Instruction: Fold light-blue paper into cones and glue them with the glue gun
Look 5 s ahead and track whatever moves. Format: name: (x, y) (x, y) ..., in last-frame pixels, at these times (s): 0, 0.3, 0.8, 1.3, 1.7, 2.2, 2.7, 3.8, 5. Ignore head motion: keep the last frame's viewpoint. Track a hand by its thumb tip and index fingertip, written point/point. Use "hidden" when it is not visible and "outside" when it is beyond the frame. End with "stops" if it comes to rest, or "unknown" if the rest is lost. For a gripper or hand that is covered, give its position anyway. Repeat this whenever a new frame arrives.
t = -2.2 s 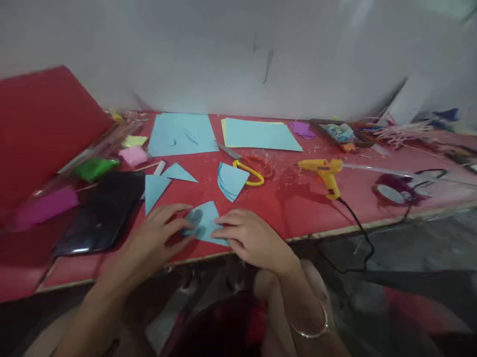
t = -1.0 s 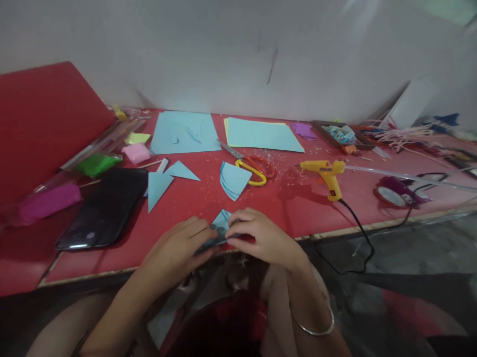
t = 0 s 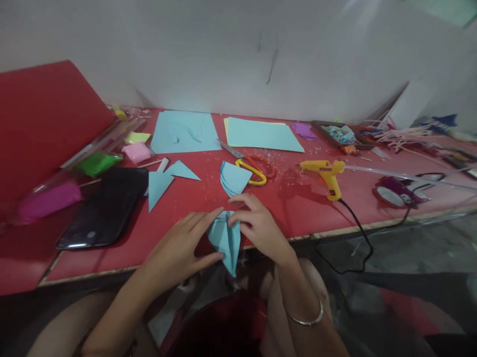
light-blue paper cone piece: (227, 239) (218, 212) (214, 215) (213, 214) (211, 216) (211, 217) (213, 219) (212, 217) (208, 217)
left hand: (220, 250)/(224, 210) (204, 231)/(215, 231) (207, 236)/(216, 227) (209, 232)/(212, 232) (209, 226)/(195, 239) (212, 231)/(211, 229) (210, 238)/(203, 244) (201, 227)/(191, 238) (210, 225)/(204, 229)
right hand: (242, 220)/(227, 228) (245, 209)/(227, 207) (235, 224)/(229, 223) (233, 224)/(232, 227) (233, 217)/(235, 221) (236, 220)/(232, 222) (235, 225)/(236, 229) (238, 219)/(236, 222) (222, 224)/(227, 224)

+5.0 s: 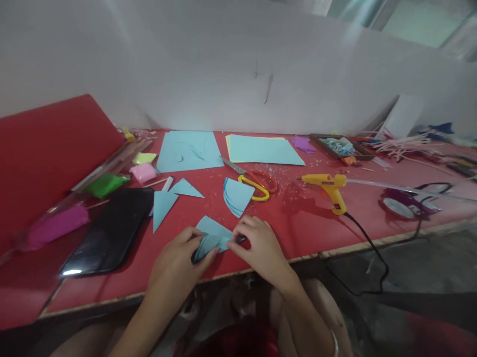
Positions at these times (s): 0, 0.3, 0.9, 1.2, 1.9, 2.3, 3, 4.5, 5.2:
light-blue paper cone piece: (213, 236) (213, 237) (211, 237) (212, 238) (212, 239) (209, 239) (225, 252) (219, 244) (222, 243)
left hand: (215, 245)/(209, 248) (212, 244)/(206, 249) (203, 251)/(190, 262) (201, 249)/(190, 258) (197, 258)/(205, 235) (194, 257)/(207, 236) (212, 265)/(222, 245) (204, 265)/(194, 273) (199, 259)/(191, 260)
right hand: (227, 244)/(233, 243) (227, 243)/(233, 244) (227, 245)/(232, 244) (227, 244)/(233, 243) (243, 243)/(239, 238) (240, 249)/(217, 247) (226, 282)/(217, 256) (224, 250)/(228, 253) (224, 242)/(230, 244)

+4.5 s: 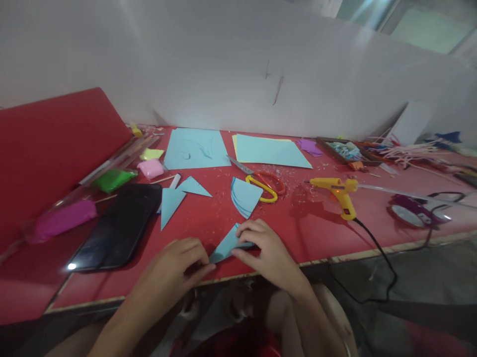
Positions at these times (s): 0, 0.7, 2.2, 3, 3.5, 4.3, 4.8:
light-blue paper cone piece: (228, 244) (230, 242) (234, 239) (233, 240) (235, 240) (235, 249) (248, 248)
left hand: (213, 264)/(202, 273) (207, 258)/(198, 259) (220, 249)/(209, 257) (216, 250)/(207, 250) (212, 252)/(206, 252) (216, 233)/(213, 232) (243, 224)/(249, 226)
right hand: (233, 250)/(237, 253) (233, 242)/(238, 244) (234, 242)/(239, 241) (224, 250)/(240, 229) (259, 238)/(258, 227) (230, 256)/(232, 245) (246, 234)/(241, 240)

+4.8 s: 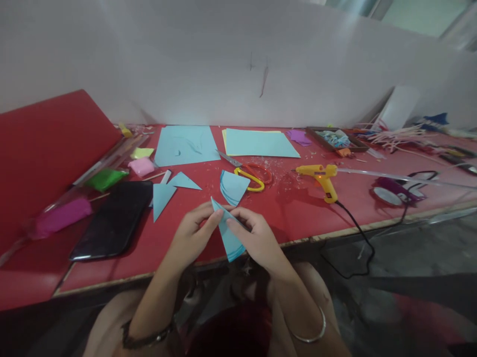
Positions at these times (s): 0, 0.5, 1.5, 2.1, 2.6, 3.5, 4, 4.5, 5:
light-blue paper cone piece: (230, 232) (244, 235) (238, 251) (230, 232) (227, 201) (229, 219) (225, 214) (223, 203) (229, 217)
left hand: (225, 211)/(233, 214) (242, 214)/(241, 224) (245, 222)/(238, 241) (225, 203)/(214, 223) (221, 197)/(223, 207) (225, 212)/(220, 225) (221, 207)/(215, 222) (217, 201)/(218, 205) (220, 198)/(218, 197)
right hand: (227, 219)/(224, 226) (245, 210)/(245, 208) (261, 193)/(257, 197) (227, 177)/(223, 188) (229, 201)/(235, 203) (266, 190)/(263, 197) (227, 189)/(236, 203) (230, 200)/(232, 205) (236, 210)/(241, 218)

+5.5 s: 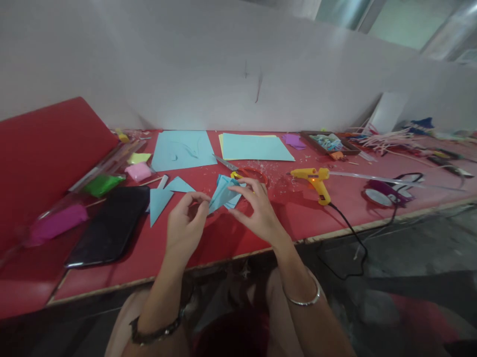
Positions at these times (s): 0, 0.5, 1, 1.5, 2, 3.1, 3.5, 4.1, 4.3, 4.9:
light-blue paper cone piece: (221, 195) (223, 213) (229, 219) (231, 219) (229, 216) (218, 208) stops
yellow hot glue gun: (315, 179) (315, 179) (315, 179) (315, 179) (312, 178) (259, 202) (258, 202) (258, 201) (258, 200) (256, 197)
left hand: (209, 201)/(208, 201) (216, 212)/(224, 211) (220, 224)/(226, 219) (221, 229)/(234, 223) (225, 226)/(232, 219) (209, 222)/(215, 211) stops
right hand: (231, 209)/(227, 190) (236, 208)/(227, 211) (243, 217)/(233, 224) (321, 188)/(323, 183) (314, 193)/(318, 184) (267, 216)/(268, 204) (270, 214)/(269, 204) (271, 213)/(269, 203) (271, 212)/(269, 202) (269, 209)/(265, 199)

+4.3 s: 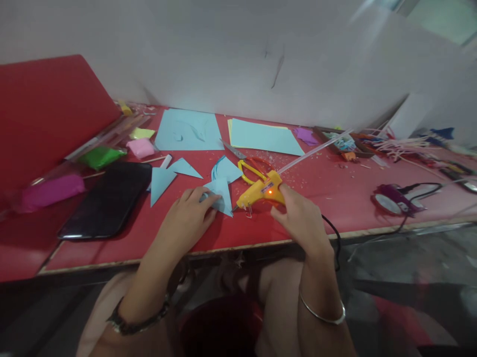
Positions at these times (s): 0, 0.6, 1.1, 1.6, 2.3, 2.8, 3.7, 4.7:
light-blue paper cone piece: (221, 195) (221, 196) (221, 197) (221, 198) (218, 197) (220, 196) (218, 179) (234, 194)
yellow hot glue gun: (265, 191) (262, 188) (261, 184) (258, 179) (256, 177) (256, 176) (311, 175) (317, 177)
left hand: (212, 209)/(218, 199) (212, 209)/(215, 197) (212, 209)/(213, 186) (210, 210)/(212, 183) (204, 199)/(196, 179) (200, 199)/(202, 190) (205, 189)/(203, 192) (218, 193)/(210, 184)
right hand: (277, 205)/(276, 195) (275, 202)/(273, 191) (273, 199)/(271, 188) (267, 194)/(268, 184) (265, 192)/(266, 181) (264, 191)/(265, 180) (311, 192)/(313, 186) (241, 199)/(234, 204)

